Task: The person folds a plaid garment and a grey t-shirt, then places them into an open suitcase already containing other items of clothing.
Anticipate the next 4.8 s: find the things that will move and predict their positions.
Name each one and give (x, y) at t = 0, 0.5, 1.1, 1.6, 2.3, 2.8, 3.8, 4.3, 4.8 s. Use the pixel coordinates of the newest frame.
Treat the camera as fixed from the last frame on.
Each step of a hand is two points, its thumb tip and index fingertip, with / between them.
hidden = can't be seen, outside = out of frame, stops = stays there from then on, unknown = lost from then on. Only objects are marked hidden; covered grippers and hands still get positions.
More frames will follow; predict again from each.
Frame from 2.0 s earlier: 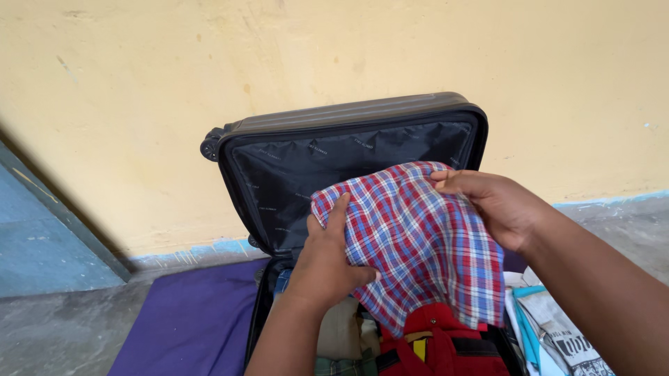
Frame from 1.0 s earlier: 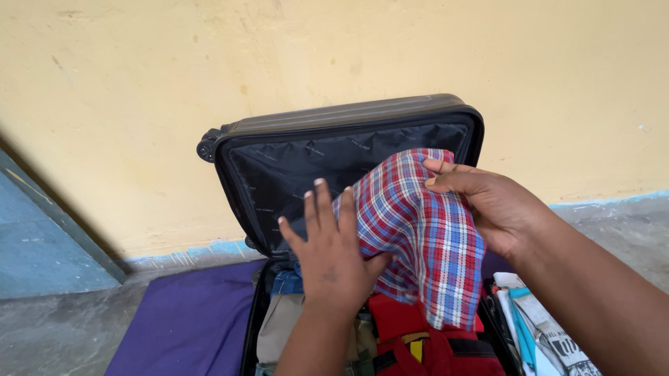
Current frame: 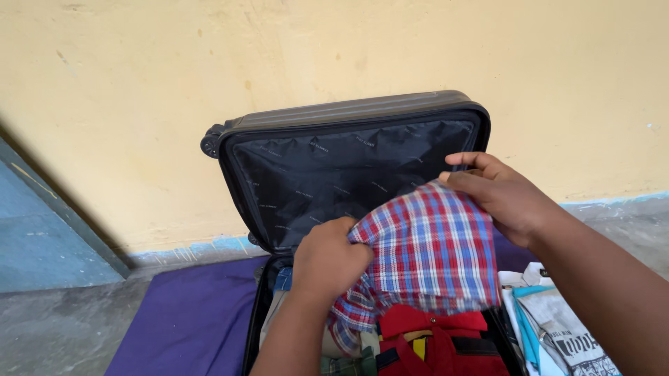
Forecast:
red and blue plaid garment: (423, 253) (400, 260) (399, 267) (401, 267) (418, 236) (411, 238) (393, 207) (385, 224) (367, 243)
left hand: (363, 250)/(360, 241) (362, 270)/(374, 232) (346, 268)/(371, 241) (356, 247)/(358, 237) (354, 274)/(357, 207) (334, 244)/(344, 239) (323, 203)/(344, 209) (340, 220)/(328, 205) (324, 256)/(305, 225)
right hand: (447, 175)/(446, 161) (439, 219)/(429, 192) (434, 198)/(423, 215) (437, 207)/(429, 177) (473, 182)/(455, 180) (474, 182)/(454, 179) (464, 155)/(451, 135) (452, 178)/(442, 165) (418, 195)/(426, 193)

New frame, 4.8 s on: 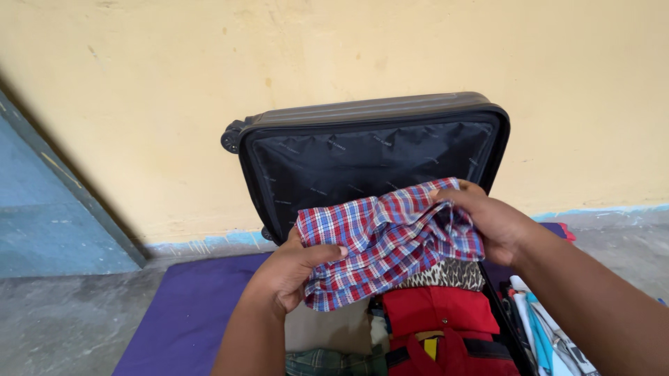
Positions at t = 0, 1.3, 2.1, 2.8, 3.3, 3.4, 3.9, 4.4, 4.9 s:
red and blue plaid garment: (385, 240) (364, 217) (360, 232) (351, 254) (341, 260) (339, 260) (333, 266) (330, 269) (327, 272)
left hand: (343, 251)/(322, 221) (301, 232)/(307, 215) (308, 233)/(306, 215) (298, 252)/(305, 232) (299, 258)/(305, 239) (300, 259)/(306, 238) (294, 267)/(298, 249) (309, 259)/(308, 251) (329, 265)/(319, 253)
right hand: (438, 195)/(445, 192) (438, 205)/(419, 201) (415, 207)/(420, 216) (389, 230)/(390, 233) (376, 252)/(376, 245) (374, 250)/(375, 248) (369, 271)/(369, 253) (351, 269)/(356, 253) (337, 282)/(342, 261)

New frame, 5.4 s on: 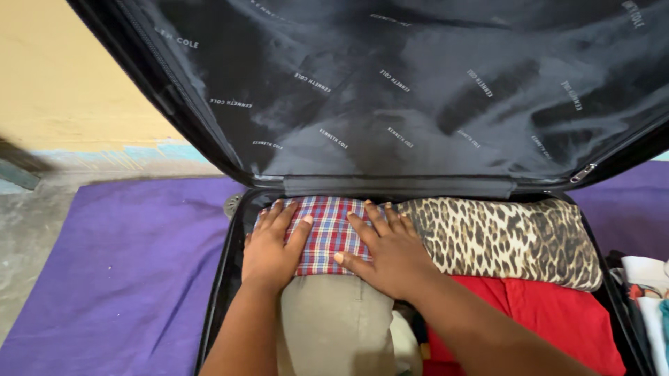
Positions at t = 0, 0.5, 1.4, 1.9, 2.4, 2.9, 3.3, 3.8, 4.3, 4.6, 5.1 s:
left hand: (306, 224)/(293, 204) (315, 214)/(297, 201) (445, 241)/(435, 210) (472, 250)/(450, 208) (463, 261)/(442, 214) (607, 331)/(579, 258) outside outside outside outside outside
right hand: (340, 258)/(352, 213) (352, 254)/(363, 219) (459, 240)/(458, 221) (476, 246)/(499, 201) (480, 250)/(498, 210) (596, 313)/(578, 258) outside outside outside outside outside

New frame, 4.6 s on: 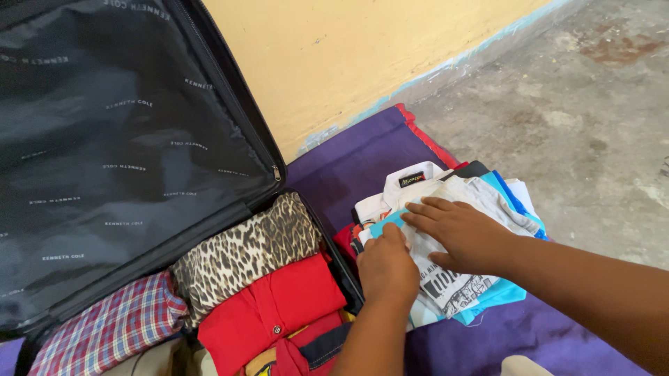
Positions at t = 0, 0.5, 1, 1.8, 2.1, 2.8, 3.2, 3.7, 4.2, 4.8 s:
grey printed t-shirt: (465, 245) (452, 261) (313, 248) (182, 302) (219, 292) (224, 287) (189, 320) (210, 310) (186, 294) (210, 308)
left hand: (406, 246)/(398, 241) (400, 236)/(389, 228) (228, 316)/(243, 298) outside/(5, 307) outside outside/(16, 344) outside (19, 360)/(32, 292) outside outside
right hand: (435, 259)/(400, 212) (421, 244)/(392, 229) (245, 235)/(214, 221) outside (15, 315)/(37, 295) (46, 263)/(69, 249) outside/(15, 328) (13, 365)/(61, 344) (52, 236)/(63, 218) (18, 324)/(56, 309)

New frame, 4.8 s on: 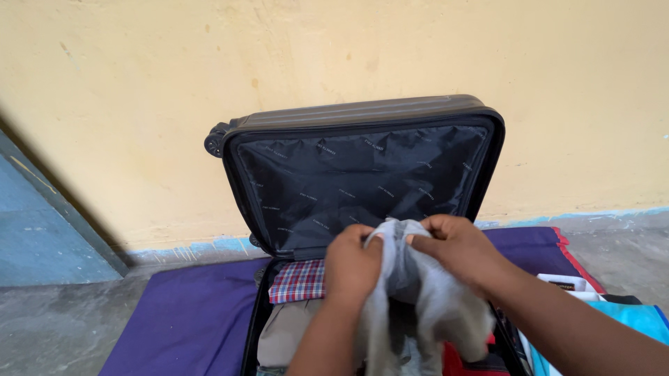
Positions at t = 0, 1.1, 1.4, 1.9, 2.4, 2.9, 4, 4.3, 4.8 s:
grey printed t-shirt: (413, 292) (402, 309) (399, 305) (402, 307) (417, 282) (410, 294) (401, 296) (412, 285) (411, 263)
left hand: (379, 234)/(373, 231) (400, 260)/(388, 219) (387, 258)/(399, 228) (399, 256)/(396, 232) (404, 276)/(388, 245) (401, 250)/(396, 256) (382, 239)/(393, 246) (347, 219)/(345, 243) (311, 207)/(300, 202)
right hand: (410, 239)/(408, 242) (402, 251)/(392, 242) (416, 255)/(415, 206) (410, 257)/(400, 242) (422, 222)/(422, 210) (416, 241)/(417, 212) (413, 250)/(407, 249) (436, 236)/(442, 226) (519, 166)/(521, 154)

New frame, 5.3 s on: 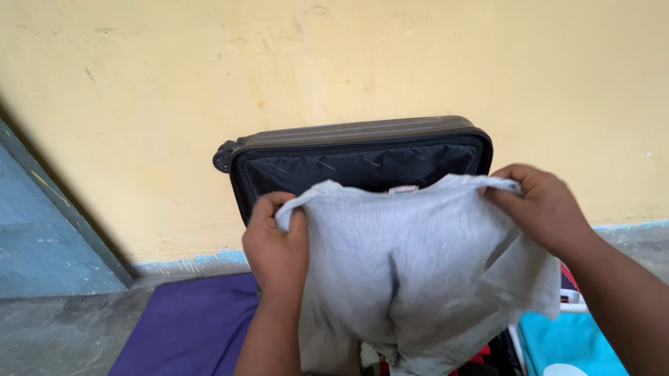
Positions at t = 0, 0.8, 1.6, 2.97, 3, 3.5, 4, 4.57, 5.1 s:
grey printed t-shirt: (408, 272) (400, 305) (402, 318) (399, 315) (399, 316) (394, 317) (388, 308) (387, 310) (385, 312)
left hand: (298, 209)/(292, 203) (339, 243)/(341, 254) (397, 239)/(401, 262) (379, 259)/(376, 255) (377, 258)/(375, 257) (376, 260)/(372, 265) (371, 252)/(346, 253) (372, 264)/(360, 255) (373, 258)/(359, 256)
right hand: (486, 192)/(491, 186) (438, 223)/(425, 234) (386, 272)/(381, 257) (406, 253)/(397, 255) (404, 253)/(394, 255) (416, 268)/(414, 257) (409, 279)/(403, 275) (408, 262)/(410, 255) (386, 286)/(395, 290)

